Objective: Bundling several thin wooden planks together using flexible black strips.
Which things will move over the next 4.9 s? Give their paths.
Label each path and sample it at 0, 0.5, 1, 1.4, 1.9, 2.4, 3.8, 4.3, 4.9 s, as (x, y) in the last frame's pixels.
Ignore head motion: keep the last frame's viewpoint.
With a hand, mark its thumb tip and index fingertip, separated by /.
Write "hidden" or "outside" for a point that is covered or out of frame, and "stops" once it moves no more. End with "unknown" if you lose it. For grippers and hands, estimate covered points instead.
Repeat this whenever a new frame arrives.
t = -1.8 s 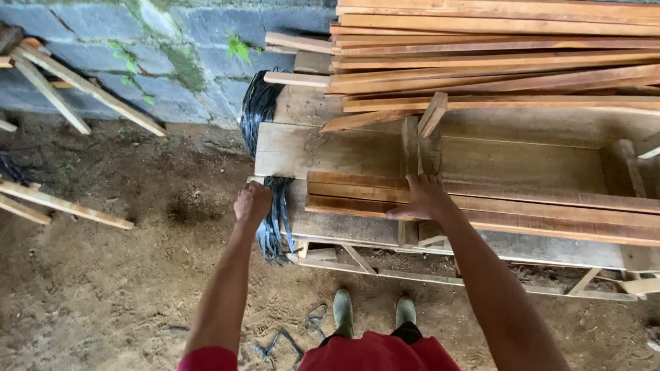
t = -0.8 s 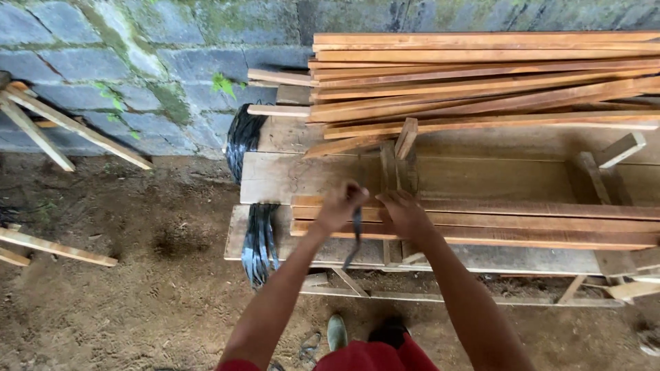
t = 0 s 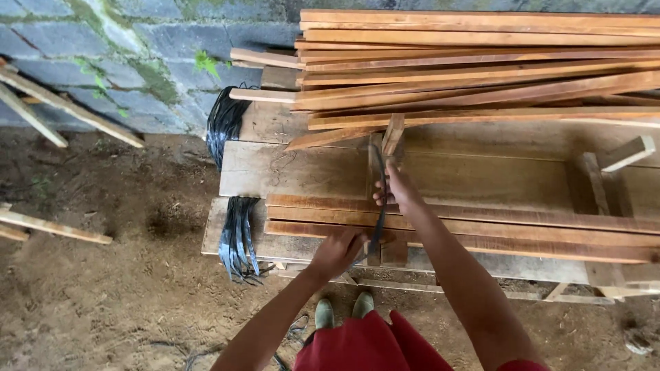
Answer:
flexible black strip: (383, 201) (383, 194) (373, 201) (375, 201) (376, 229) (370, 225) (353, 184) (353, 189) (354, 202)
left hand: (368, 241)/(363, 238) (347, 258)/(340, 245) (353, 251)/(350, 241) (349, 255)/(355, 243) (349, 270)/(365, 258) (352, 262)/(362, 253) (362, 162)/(356, 166) (366, 168)/(359, 172) (368, 170)/(365, 167)
right hand: (390, 158)/(384, 173) (362, 185)/(362, 191) (353, 197)/(358, 200) (362, 188)/(360, 188) (372, 208)/(367, 212) (371, 208)/(366, 210) (366, 153)/(361, 162) (369, 166)/(367, 170) (366, 165)/(366, 165)

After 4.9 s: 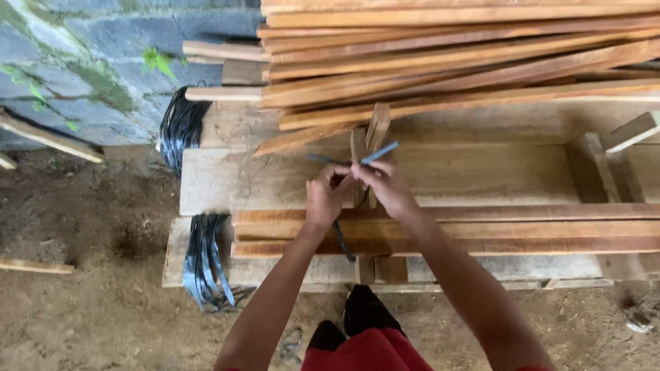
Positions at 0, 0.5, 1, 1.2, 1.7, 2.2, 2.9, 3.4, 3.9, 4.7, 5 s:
flexible black strip: (341, 211) (341, 225) (348, 210) (355, 210) (349, 211) (348, 213) (349, 213) (351, 219) (346, 225) stops
left hand: (356, 173)/(352, 170) (329, 170)/(338, 174) (337, 168)/(347, 171) (336, 178)/(343, 179) (299, 193)/(308, 191) (336, 197)/(325, 177) (323, 187)/(338, 185) (325, 209)/(334, 224) (325, 204)/(332, 224) (332, 216)/(334, 238) (329, 219)/(337, 229)
right hand: (352, 168)/(353, 167) (364, 191)/(361, 188) (364, 178)/(357, 175) (360, 188)/(358, 183) (375, 158)/(375, 158) (360, 143)/(345, 149) (355, 158)/(349, 168) (357, 151)/(358, 162) (324, 176)/(329, 190) (321, 180)/(330, 189) (326, 172)/(332, 187)

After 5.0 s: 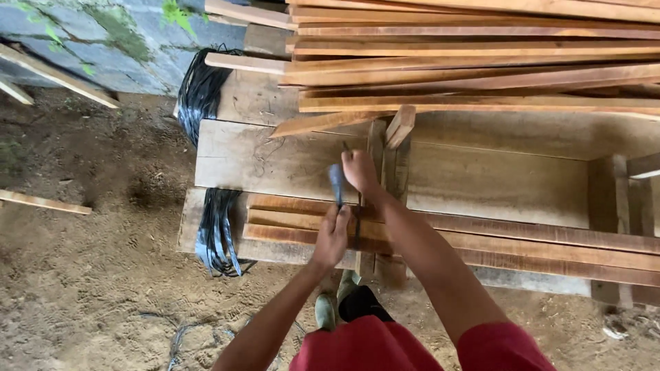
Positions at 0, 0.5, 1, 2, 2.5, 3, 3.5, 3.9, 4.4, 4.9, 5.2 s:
left hand: (346, 208)/(353, 218) (334, 204)/(332, 199) (344, 172)/(351, 186) (341, 206)/(349, 214) (344, 204)/(344, 199) (350, 183)/(350, 204) (347, 200)/(348, 220) (352, 207)/(348, 233) (351, 205)/(338, 230) (353, 205)/(344, 230) (344, 201)/(333, 226)
right hand: (346, 154)/(350, 169) (358, 170)/(350, 182) (366, 162)/(367, 172) (325, 179)/(333, 188) (330, 171)/(332, 183) (370, 163)/(362, 174) (343, 163)/(345, 177) (325, 183)/(335, 189) (331, 178)/(339, 190) (322, 180)/(332, 189) (327, 171)/(334, 182)

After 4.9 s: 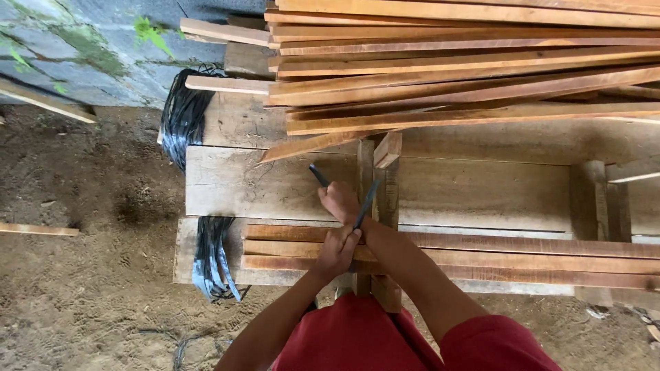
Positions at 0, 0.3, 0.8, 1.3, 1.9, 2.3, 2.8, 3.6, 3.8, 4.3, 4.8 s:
left hand: (357, 225)/(350, 251) (348, 220)/(338, 246) (357, 228)/(343, 253) (335, 215)/(333, 229) (341, 195)/(340, 210) (350, 207)/(346, 215) (350, 212)/(351, 223) (360, 230)/(352, 221) (357, 234)/(349, 228) (358, 230)/(352, 231) (357, 226)/(350, 226)
right hand: (321, 192)/(330, 200) (324, 183)/(333, 194) (317, 198)/(327, 204) (356, 168)/(357, 177) (368, 237)/(370, 247) (358, 247)/(360, 242) (358, 242)/(365, 245) (357, 207)/(351, 221) (342, 206)/(342, 224) (353, 225)/(355, 200) (356, 232)/(352, 219)

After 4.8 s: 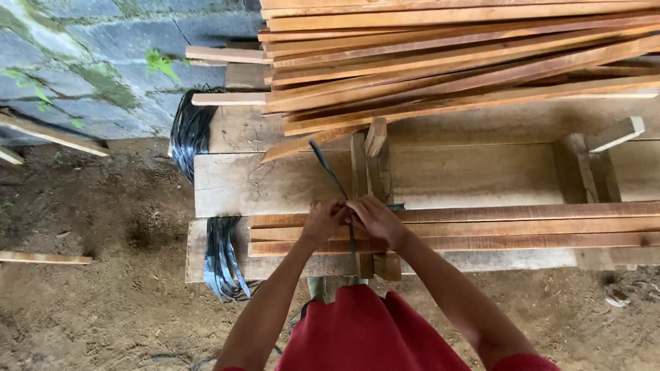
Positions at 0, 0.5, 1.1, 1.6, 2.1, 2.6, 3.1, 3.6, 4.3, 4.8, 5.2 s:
left hand: (353, 208)/(347, 210) (352, 210)/(349, 209) (345, 213)/(337, 208) (348, 210)/(337, 204) (345, 210)/(345, 204) (350, 212)/(349, 207) (353, 211)/(345, 213) (349, 215)/(341, 225) (353, 225)/(347, 224) (329, 206)/(320, 212) (325, 209)/(317, 220)
right hand: (353, 215)/(348, 201) (351, 213)/(346, 204) (355, 212)/(354, 209) (357, 210)/(354, 211) (353, 205)/(363, 212) (353, 200)/(351, 207) (355, 197)/(350, 194) (337, 178)/(342, 176) (337, 178)/(335, 173) (376, 194)/(388, 197) (381, 200)/(398, 221)

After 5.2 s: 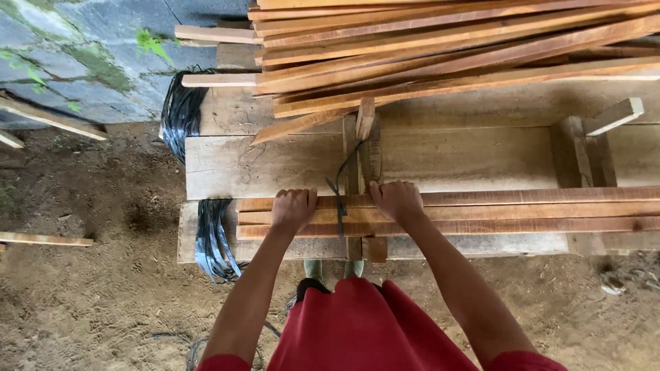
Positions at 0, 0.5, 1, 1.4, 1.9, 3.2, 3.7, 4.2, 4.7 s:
bundle of thin wooden planks: (481, 211) (478, 209) (477, 207) (474, 195) stops
flexible black strip: hidden hidden hidden hidden hidden (213, 217) (215, 244) (312, 199) (491, 186)
left hand: (314, 192)/(307, 204) (319, 244)/(315, 186) (314, 235)/(315, 192) (318, 237)/(314, 189) (233, 216)/(235, 214) (218, 223)/(216, 228) (204, 203)/(201, 205) (317, 196)/(326, 192) (477, 232)/(489, 229)
right hand: (370, 184)/(388, 205) (369, 227)/(374, 184) (370, 225)/(375, 188) (372, 197)/(382, 186) (371, 197)/(380, 187) (370, 198)/(379, 186) (370, 196)/(379, 185) (376, 198)/(383, 183) (480, 197)/(466, 194)

